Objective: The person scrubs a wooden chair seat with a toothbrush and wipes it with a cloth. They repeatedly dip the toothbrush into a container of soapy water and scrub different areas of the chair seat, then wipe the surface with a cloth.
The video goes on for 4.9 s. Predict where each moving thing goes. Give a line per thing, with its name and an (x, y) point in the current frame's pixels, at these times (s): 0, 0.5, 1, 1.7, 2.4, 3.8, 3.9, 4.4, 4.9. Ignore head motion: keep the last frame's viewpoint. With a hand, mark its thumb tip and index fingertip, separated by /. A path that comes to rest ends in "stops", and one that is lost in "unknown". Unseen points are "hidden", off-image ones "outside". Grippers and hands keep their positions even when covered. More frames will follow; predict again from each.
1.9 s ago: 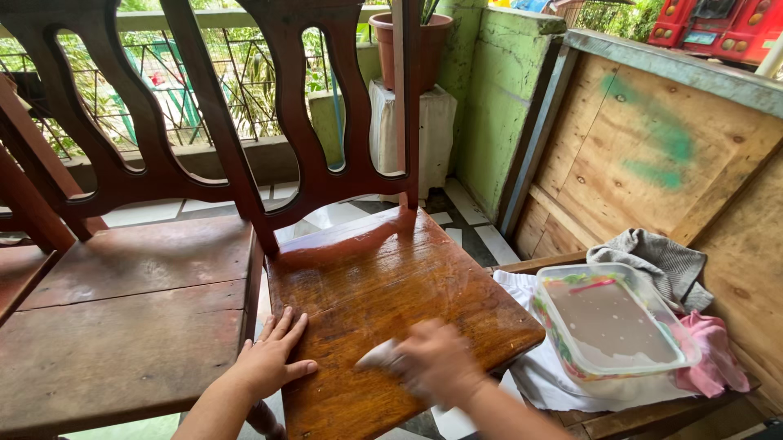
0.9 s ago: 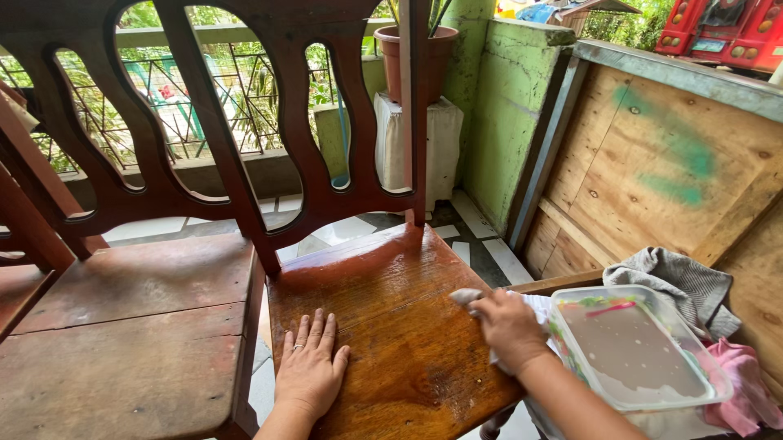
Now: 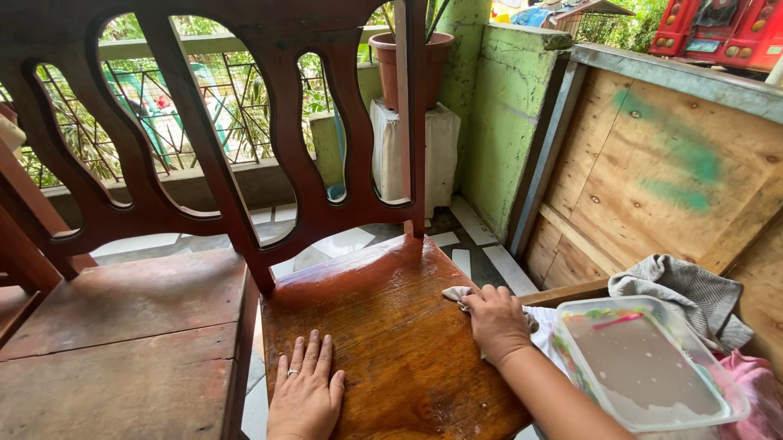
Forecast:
stained white wiping cloth: (470, 302) (422, 365) (484, 296) (647, 337) (661, 367) (644, 363) (668, 358) (711, 324) (644, 360)
left hand: (339, 372)/(325, 336) (340, 376)/(324, 341) (338, 380)/(321, 345) (622, 379)/(607, 338) (645, 364)/(632, 365) (643, 373)/(628, 348) (661, 366)/(649, 351) outside (623, 338)/(634, 329)
right hand: (472, 305)/(463, 298) (438, 375)/(425, 373) (482, 298)/(475, 286) (652, 331)/(635, 319) (719, 338)/(713, 331) (656, 349)/(642, 333) (681, 329)/(671, 314) (659, 341)/(647, 325) (660, 368)/(653, 350)

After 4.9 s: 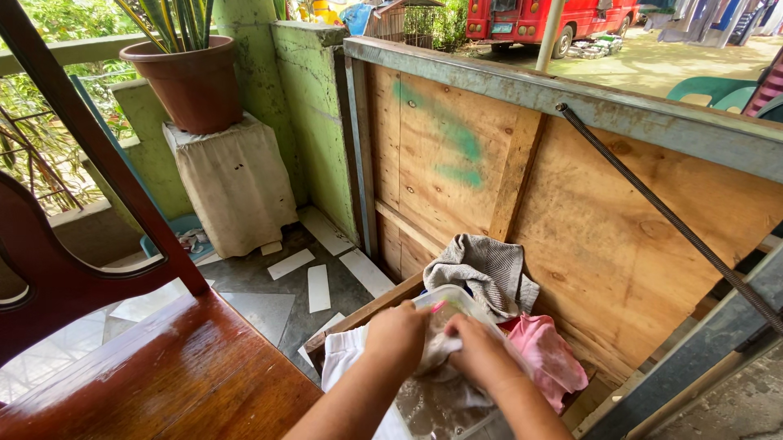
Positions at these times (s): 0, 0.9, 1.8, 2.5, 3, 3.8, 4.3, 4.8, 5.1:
stained white wiping cloth: (439, 348) (448, 357) (442, 338) (436, 335) (446, 345) (447, 343) (252, 383) outside outside
left hand: (415, 335)/(423, 323) (448, 390)/(429, 349) (459, 356)/(427, 318) (461, 367)/(451, 354) (457, 369)/(446, 361) (440, 376)/(419, 343) (215, 421)/(218, 390) outside outside
right hand: (456, 349)/(450, 332) (453, 341)/(439, 325) (456, 309)/(441, 296) (432, 310)/(423, 289) (447, 309)/(439, 309) (469, 295)/(445, 301) (313, 369)/(302, 351) outside/(186, 433) outside

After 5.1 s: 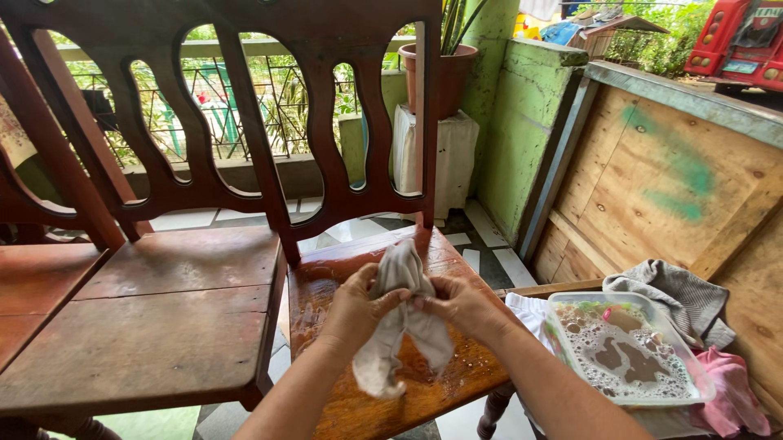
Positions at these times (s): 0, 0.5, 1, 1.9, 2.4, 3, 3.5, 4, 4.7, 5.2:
stained white wiping cloth: (401, 312) (403, 286) (411, 308) (407, 285) (398, 242) (411, 309) (394, 313) (402, 313) (415, 328) (419, 363)
pink and white toothbrush: (608, 313) (608, 313) (608, 313) (608, 313) (608, 313) (608, 313) (608, 313) (620, 335) (631, 355) (627, 326)
left hand: (407, 293)/(398, 272) (381, 276)/(375, 282) (399, 282)/(403, 285) (338, 243)/(354, 254) (320, 243)/(319, 247) (380, 314)/(390, 293) (440, 338)/(459, 316) (442, 323)/(449, 301) (461, 344)/(466, 334) (423, 406)/(435, 408)
right hand: (416, 302)/(411, 299) (457, 265)/(474, 254) (433, 269)/(433, 273) (480, 240)/(476, 233) (484, 236)/(477, 225) (455, 301)/(441, 294) (496, 331)/(487, 318) (618, 358)/(598, 344) (653, 376)/(645, 365) (643, 342)/(640, 337)

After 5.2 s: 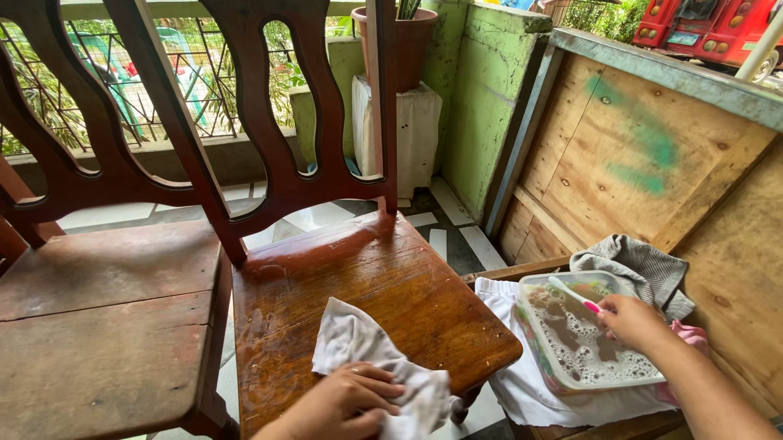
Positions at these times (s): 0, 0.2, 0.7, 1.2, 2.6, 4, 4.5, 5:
stained white wiping cloth: (377, 367) (338, 367) (306, 341) (308, 340) (315, 346) stops
pink and white toothbrush: (585, 302) (585, 309) (529, 320) (471, 347) (464, 351) (426, 379) (471, 345) (446, 367)
left hand: (382, 414)/(396, 414) (314, 376)/(328, 376) (378, 352)/(339, 310) (377, 349)/(340, 310) (339, 341)/(313, 310) stops
right hand: (599, 315)/(596, 310) (590, 320)/(583, 303) (541, 328)/(531, 308) (487, 368)/(471, 335) (497, 382)/(477, 343) (455, 399)/(438, 365) (479, 374)/(468, 349) (465, 395)/(453, 367)

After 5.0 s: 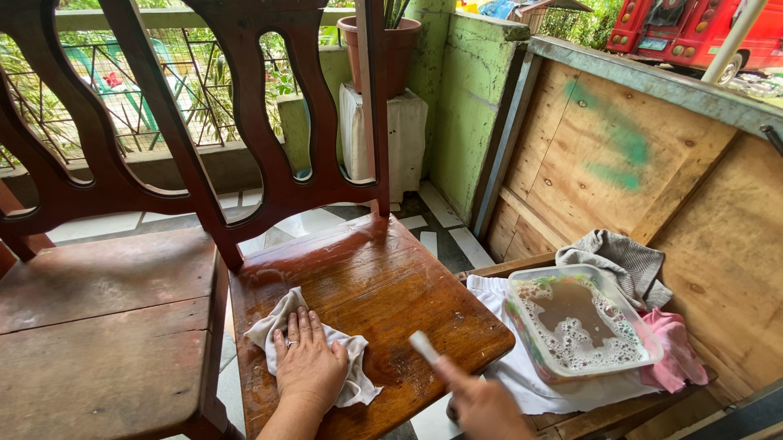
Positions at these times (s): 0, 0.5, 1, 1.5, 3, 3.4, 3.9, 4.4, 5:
stained white wiping cloth: (311, 346) (311, 346) (309, 345) (311, 343) (301, 341) (299, 342) (298, 334) (303, 333) (306, 324)
pink and white toothbrush: (437, 361) (402, 422) (431, 403) (450, 349) (413, 269) (411, 262) (436, 279) (446, 300) (455, 305)
left hand: (332, 344)/(308, 312) (333, 344)/(309, 312) (331, 343)/(307, 313) (333, 342)/(308, 311) (330, 327)/(306, 295) (328, 327)/(304, 294) (348, 347)/(321, 316) (348, 351)/(326, 315) (337, 360)/(324, 322)
right hand: (456, 388)/(443, 363) (435, 412)/(419, 388) (456, 413)/(435, 385) (478, 374)/(459, 347) (418, 275)/(411, 278) (413, 267)/(408, 261) (448, 288)/(432, 279) (468, 318)/(451, 297) (468, 332)/(454, 303)

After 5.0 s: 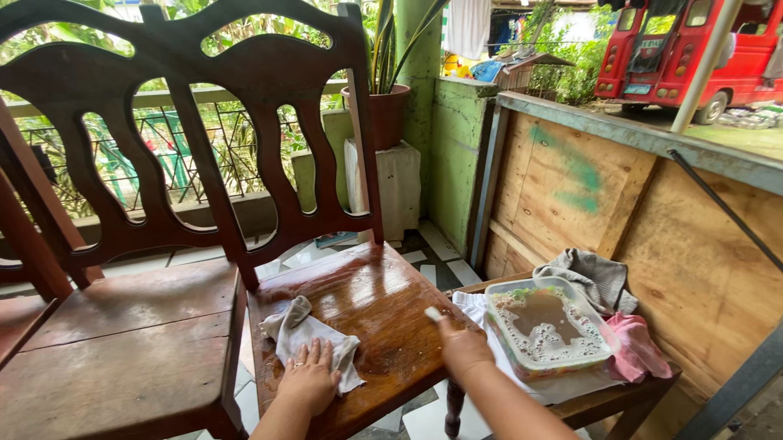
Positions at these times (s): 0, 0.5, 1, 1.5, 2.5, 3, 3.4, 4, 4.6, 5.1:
pink and white toothbrush: (442, 321) (465, 328) (446, 343) (436, 330) (439, 334) (438, 340) (365, 411) (387, 374) (418, 337) (392, 338)
right hand: (454, 344)/(441, 320) (477, 355)/(462, 324) (468, 360)/(445, 340) (447, 341)/(434, 331) (459, 359)/(438, 328) (457, 357)/(437, 342) (414, 430)/(375, 402) (414, 388)/(391, 377) (446, 359)/(421, 340) (415, 354)/(395, 342)

